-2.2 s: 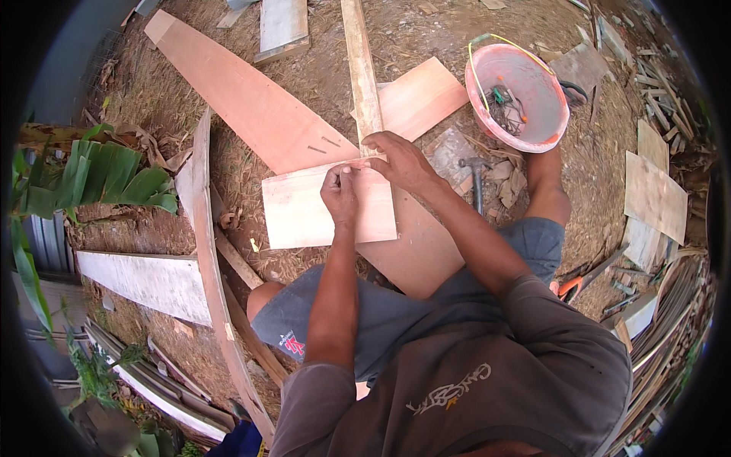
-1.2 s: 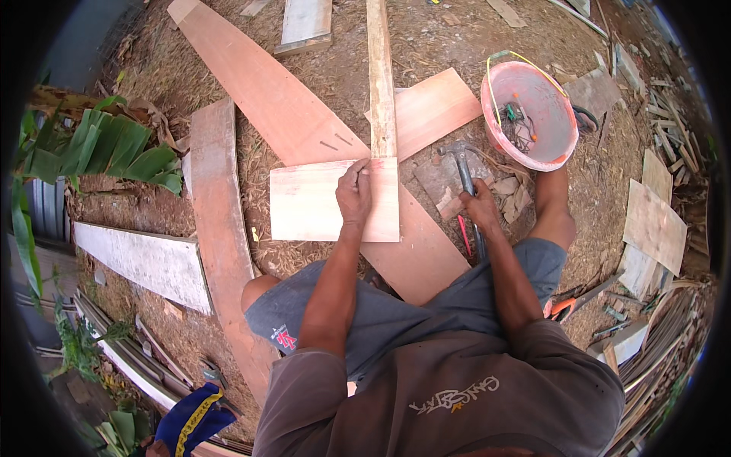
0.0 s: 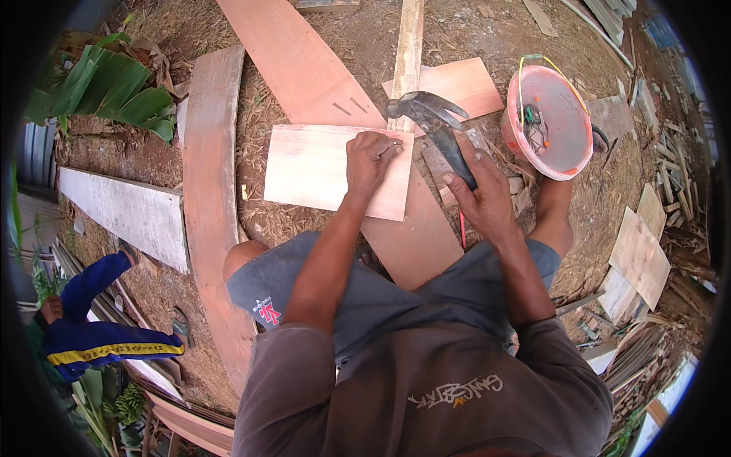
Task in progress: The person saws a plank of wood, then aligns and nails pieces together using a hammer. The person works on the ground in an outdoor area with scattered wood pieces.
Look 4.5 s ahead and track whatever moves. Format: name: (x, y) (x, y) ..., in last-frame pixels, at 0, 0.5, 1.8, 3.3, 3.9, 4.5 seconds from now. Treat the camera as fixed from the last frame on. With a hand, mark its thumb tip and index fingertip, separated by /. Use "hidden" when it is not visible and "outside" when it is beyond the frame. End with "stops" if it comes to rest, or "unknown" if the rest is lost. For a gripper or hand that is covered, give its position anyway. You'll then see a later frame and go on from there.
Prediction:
claw hammer: (459, 162) (463, 200) (461, 208) (454, 159) (473, 212) (463, 218)
steel nail: (386, 150) (385, 149) (371, 148) (392, 148) (388, 149) (381, 152)
right hand: (447, 178)/(457, 133) (449, 191)/(451, 190) (448, 195)/(449, 198) (447, 177)/(453, 135) (464, 204)/(463, 202) (456, 201)/(468, 193)

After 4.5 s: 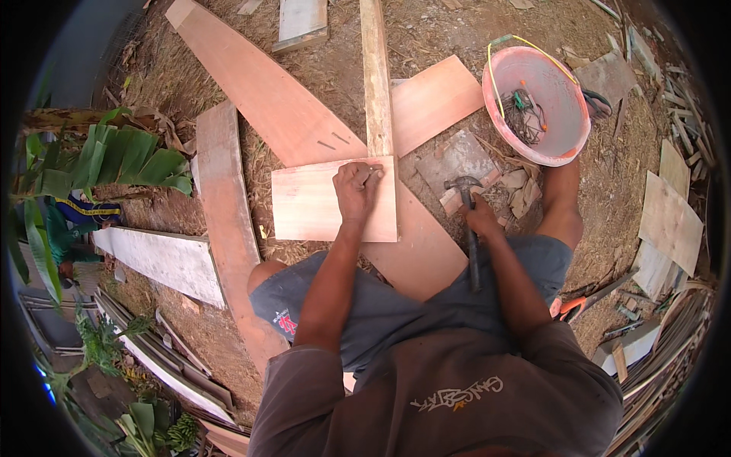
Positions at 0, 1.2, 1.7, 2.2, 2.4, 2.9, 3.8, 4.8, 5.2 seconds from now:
claw hammer: (471, 223) (467, 232) (468, 229) (467, 230) (468, 230) (547, 224) (547, 224) (466, 230) (467, 230)
right hand: (461, 207)/(473, 196) (450, 207)/(462, 185) (450, 207)/(460, 186) (448, 207)/(457, 187) (448, 208)/(457, 188) (532, 243)/(400, 254) (641, 315)/(544, 445) (450, 219)/(449, 209) (449, 223)/(447, 213)

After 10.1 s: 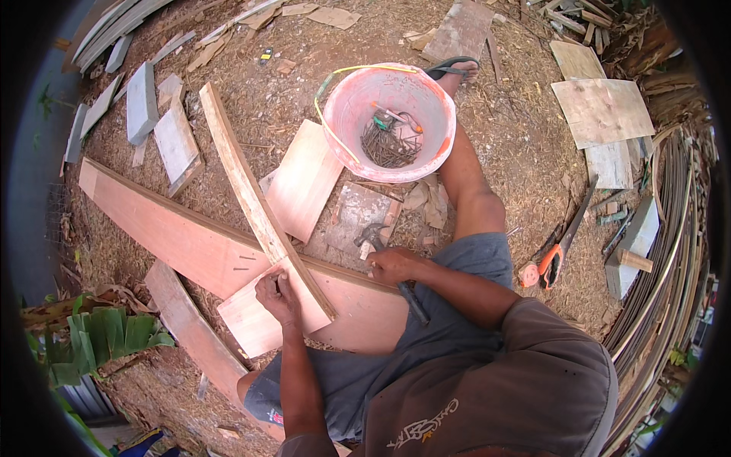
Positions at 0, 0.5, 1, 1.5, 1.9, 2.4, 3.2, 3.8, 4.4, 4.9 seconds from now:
claw hammer: (393, 271) (394, 271) (394, 271) (394, 272) (398, 268) (398, 263) (397, 258) (306, 279) stops
steel nail: (278, 286) (278, 285) (278, 285) (278, 286) (282, 281) (285, 277) (289, 269) (293, 267) (292, 266) (289, 261)
left hand: (283, 274)/(281, 274) (283, 274)/(281, 273) (282, 274)/(281, 273) (282, 273)/(281, 274) (288, 272)/(285, 270) (289, 270)/(287, 268) (293, 267)/(291, 263) (295, 265)/(291, 262) (295, 266)/(291, 262) (279, 276)/(261, 260)
right hand: (371, 276)/(370, 264) (372, 276)/(369, 265) (372, 276)/(369, 265) (373, 276)/(370, 265) (378, 270)/(374, 261) (383, 247)/(380, 236) (382, 262)/(380, 244) (316, 294)/(289, 262) (315, 290)/(285, 267) (315, 287)/(287, 264)

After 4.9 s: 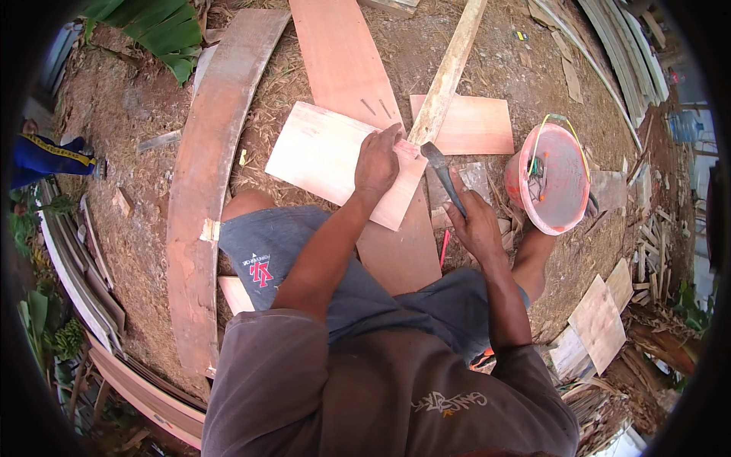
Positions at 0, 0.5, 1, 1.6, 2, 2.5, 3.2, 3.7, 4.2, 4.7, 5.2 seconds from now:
claw hammer: (450, 191) (454, 186) (458, 185) (493, 174) (469, 176) (447, 192) (448, 250) (460, 243) (459, 241) (467, 240) (448, 249)
steel nail: (385, 109) (385, 109) (385, 109) (385, 109) (385, 109) (385, 109) (385, 109) (367, 108) (387, 177) (378, 211) (378, 214)
left hand: (390, 151)/(397, 125) (390, 148)/(398, 126) (386, 150)/(391, 125) (387, 147)/(390, 127) (388, 144)/(391, 123) (384, 149)/(389, 127) (379, 136)/(382, 123) (371, 107)/(349, 97) (383, 169)/(384, 167) (389, 208)/(389, 211) (389, 209)/(390, 209)
right hand: (446, 202)/(456, 165) (451, 196)/(464, 165) (448, 198)/(462, 172) (478, 208)/(489, 185) (463, 196)/(473, 188) (443, 213)/(455, 201) (441, 242)/(438, 246) (454, 235)/(452, 237) (451, 233)/(451, 236) (456, 239)/(457, 233) (438, 275)/(451, 243)

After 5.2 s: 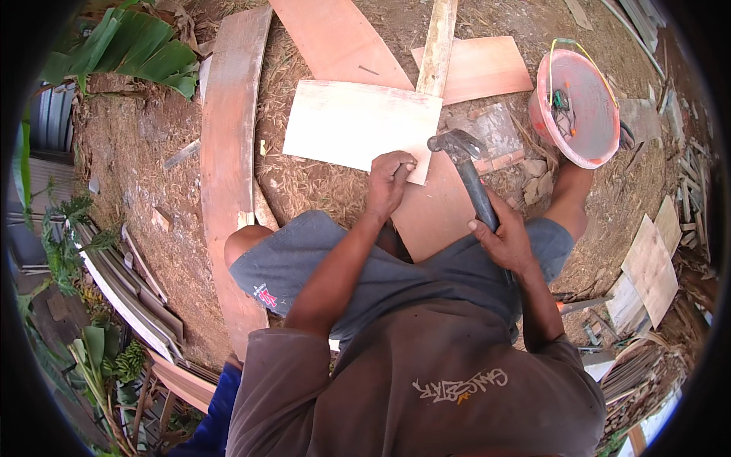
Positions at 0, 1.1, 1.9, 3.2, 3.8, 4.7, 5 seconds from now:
claw hammer: (477, 194) (464, 188) (474, 181) (451, 191) (488, 163) (491, 196) (504, 233)
steel nail: (399, 170) (417, 168) stops
left hand: (411, 164)/(412, 163) (398, 150)/(400, 138) (388, 123)/(377, 103) (386, 123)/(378, 103) (384, 119)/(377, 99) (377, 99)/(370, 90) (369, 74)/(365, 71)
right hand: (471, 223)/(480, 188) (467, 208)/(472, 177) (476, 207)/(488, 177) (463, 208)/(474, 189) (484, 199)/(492, 188) (492, 223)/(498, 209) (501, 251)/(508, 241)

